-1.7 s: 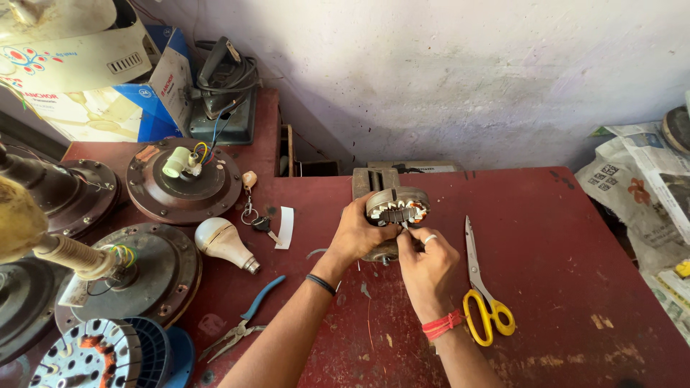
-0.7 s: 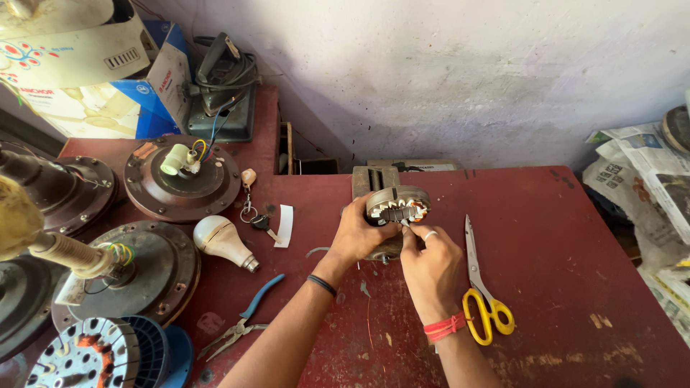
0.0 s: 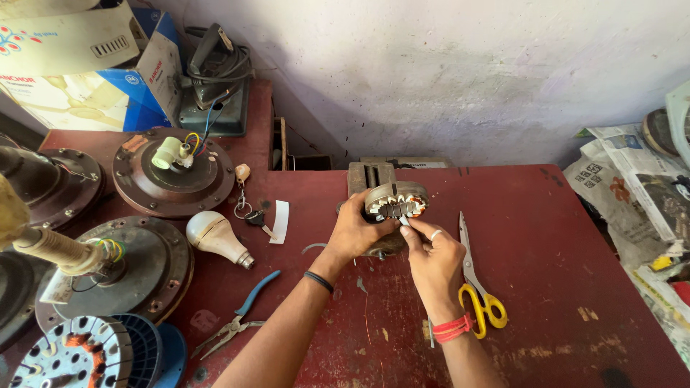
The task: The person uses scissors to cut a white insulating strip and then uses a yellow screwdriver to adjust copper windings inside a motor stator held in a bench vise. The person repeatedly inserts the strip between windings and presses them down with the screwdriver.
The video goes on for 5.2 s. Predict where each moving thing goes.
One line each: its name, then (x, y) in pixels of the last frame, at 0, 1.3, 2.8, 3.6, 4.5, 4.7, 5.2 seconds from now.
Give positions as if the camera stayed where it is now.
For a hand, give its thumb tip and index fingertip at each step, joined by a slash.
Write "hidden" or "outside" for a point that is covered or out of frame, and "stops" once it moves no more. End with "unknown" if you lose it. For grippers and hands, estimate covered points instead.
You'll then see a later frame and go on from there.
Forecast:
right hand: (406, 226)/(411, 218) (401, 227)/(406, 227) (402, 230)/(405, 218) (406, 228)/(412, 224) (406, 224)/(426, 201) stops

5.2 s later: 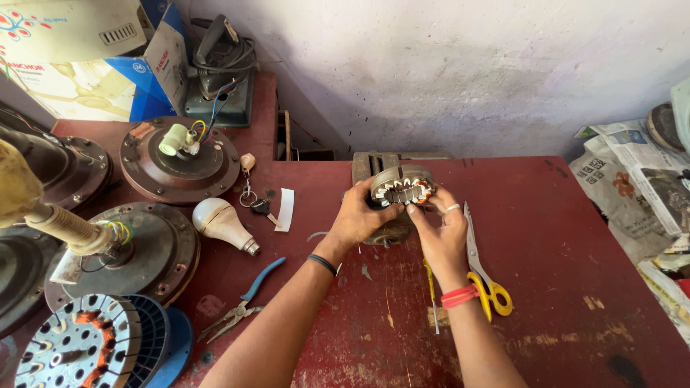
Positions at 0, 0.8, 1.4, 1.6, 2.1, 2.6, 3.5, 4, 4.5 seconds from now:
yellow screwdriver: (430, 286) (469, 257) (476, 257) (469, 258) (426, 264) (423, 257) (473, 246) (472, 241) (460, 259)
right hand: (410, 208)/(427, 184) (454, 267)/(454, 258) (434, 239)/(444, 233) (431, 241)/(440, 238) (404, 243)/(414, 243) (402, 233)/(409, 238) (440, 227)/(444, 231) (438, 221)/(442, 229) (430, 238)/(440, 250)

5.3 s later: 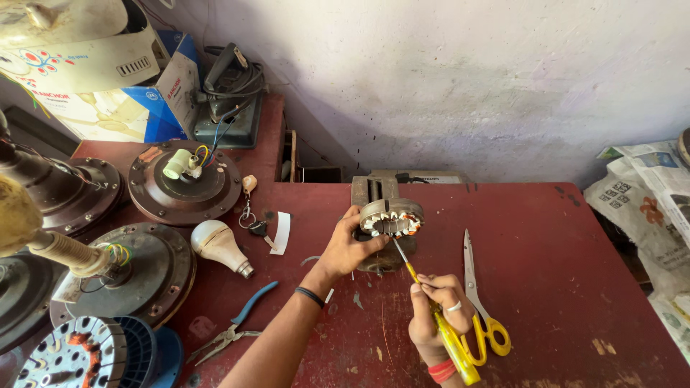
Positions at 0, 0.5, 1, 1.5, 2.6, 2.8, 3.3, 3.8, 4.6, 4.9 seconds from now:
yellow screwdriver: (434, 309) (490, 291) (497, 173) (418, 139) (383, 169) (381, 174) (384, 174) (382, 171) (500, 132) (492, 297)
left hand: (388, 241)/(385, 225) (389, 239)/(383, 222) (389, 237)/(378, 212) (389, 234)/(375, 210) (388, 234)/(376, 209) (389, 235)/(380, 211) (390, 238)/(383, 221) stops
right hand: (419, 284)/(424, 293) (468, 270)/(475, 273) (483, 166)/(482, 165) (406, 151)/(409, 157) (374, 189)/(376, 188) (375, 191)/(376, 194) (376, 190)/(378, 191) (375, 189)/(377, 188) (461, 141)/(472, 141) (444, 261)/(460, 265)

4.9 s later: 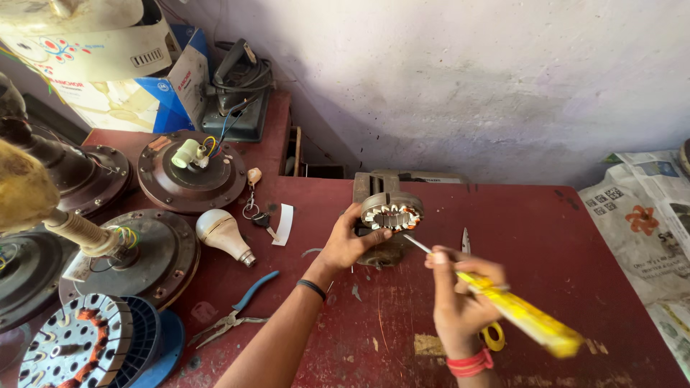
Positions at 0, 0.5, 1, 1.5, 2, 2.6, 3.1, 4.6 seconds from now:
yellow screwdriver: (487, 291) (439, 291) (494, 270) (425, 273) (417, 281) (416, 281) (411, 276) (398, 282)
small white insulating paper piece: hidden hidden (326, 285) (326, 285) (322, 283) (327, 265) (325, 260) (325, 212)
left hand: (391, 234)/(384, 211) (390, 235)/(384, 212) (383, 234)/(378, 208) (325, 284)/(326, 268) (323, 289)/(328, 272) (321, 297)/(328, 275) (325, 267)/(325, 254) (328, 207)/(326, 202)
right hand: (442, 255)/(457, 260) (411, 254)/(424, 265) (459, 247)/(465, 251) (415, 270)/(428, 265) (408, 277)/(420, 270) (409, 277)/(419, 269) (408, 276)/(417, 270) (398, 187)/(403, 179)

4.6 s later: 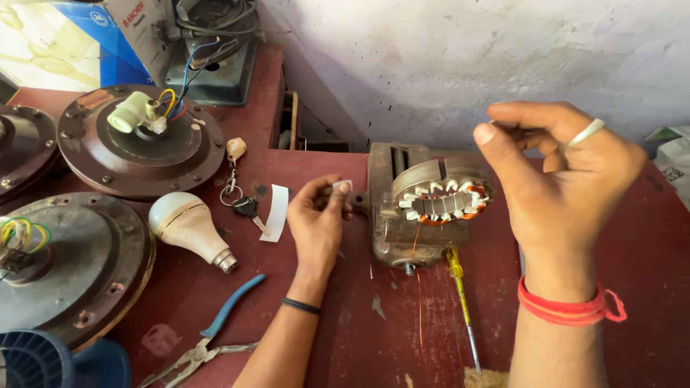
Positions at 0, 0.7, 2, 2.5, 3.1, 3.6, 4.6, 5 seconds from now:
small white insulating paper piece: (343, 186) (422, 165) (435, 168) (435, 160) (436, 152) (439, 154) (424, 133) (445, 151)
left hand: (347, 180)/(343, 174) (422, 175)/(417, 146) (419, 172)/(424, 158) (431, 192)/(428, 180) (421, 162)/(434, 173) (423, 160)/(439, 190) (430, 158)/(437, 136) (424, 170)/(434, 152)
right hand: (489, 129)/(502, 114) (430, 184)/(434, 147) (440, 178)/(441, 161) (444, 185)/(448, 176) (475, 163)/(456, 149) (457, 172)/(447, 147) (440, 159)/(453, 152) (462, 169)/(462, 140)

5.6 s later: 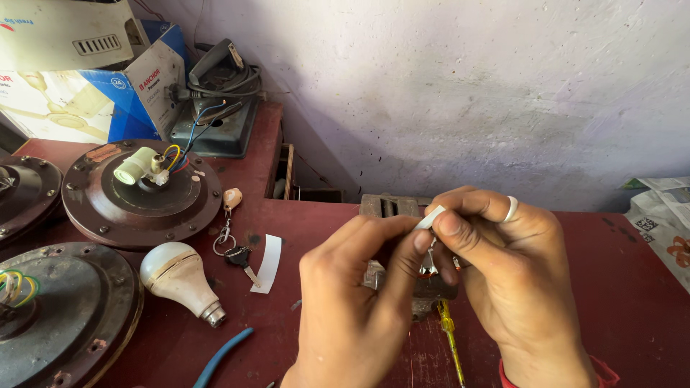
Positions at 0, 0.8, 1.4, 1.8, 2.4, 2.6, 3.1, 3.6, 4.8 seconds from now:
yellow screwdriver: (451, 343) (451, 343) (451, 343) (451, 343) (451, 343) (451, 343) (451, 343) (451, 343) (458, 356)
small white insulating paper piece: (430, 218) (425, 223) (424, 232) (429, 220) (407, 221) (405, 224) hidden hidden (338, 237)
left hand: (426, 236)/(420, 226) (421, 238)/(424, 235) (429, 245)/(426, 258) (436, 241)/(438, 248) (401, 228)/(402, 207) (394, 225)/(393, 214) (382, 237)/(390, 227) (361, 225)/(360, 223) (332, 238)/(344, 239)
right hand: (449, 220)/(440, 212) (441, 231)/(433, 220) (438, 226)/(430, 224) (468, 212)/(441, 219) (420, 232)/(415, 214) (416, 232)/(412, 211) (407, 234)/(406, 221) (433, 223)/(421, 211) (436, 318)/(450, 305)

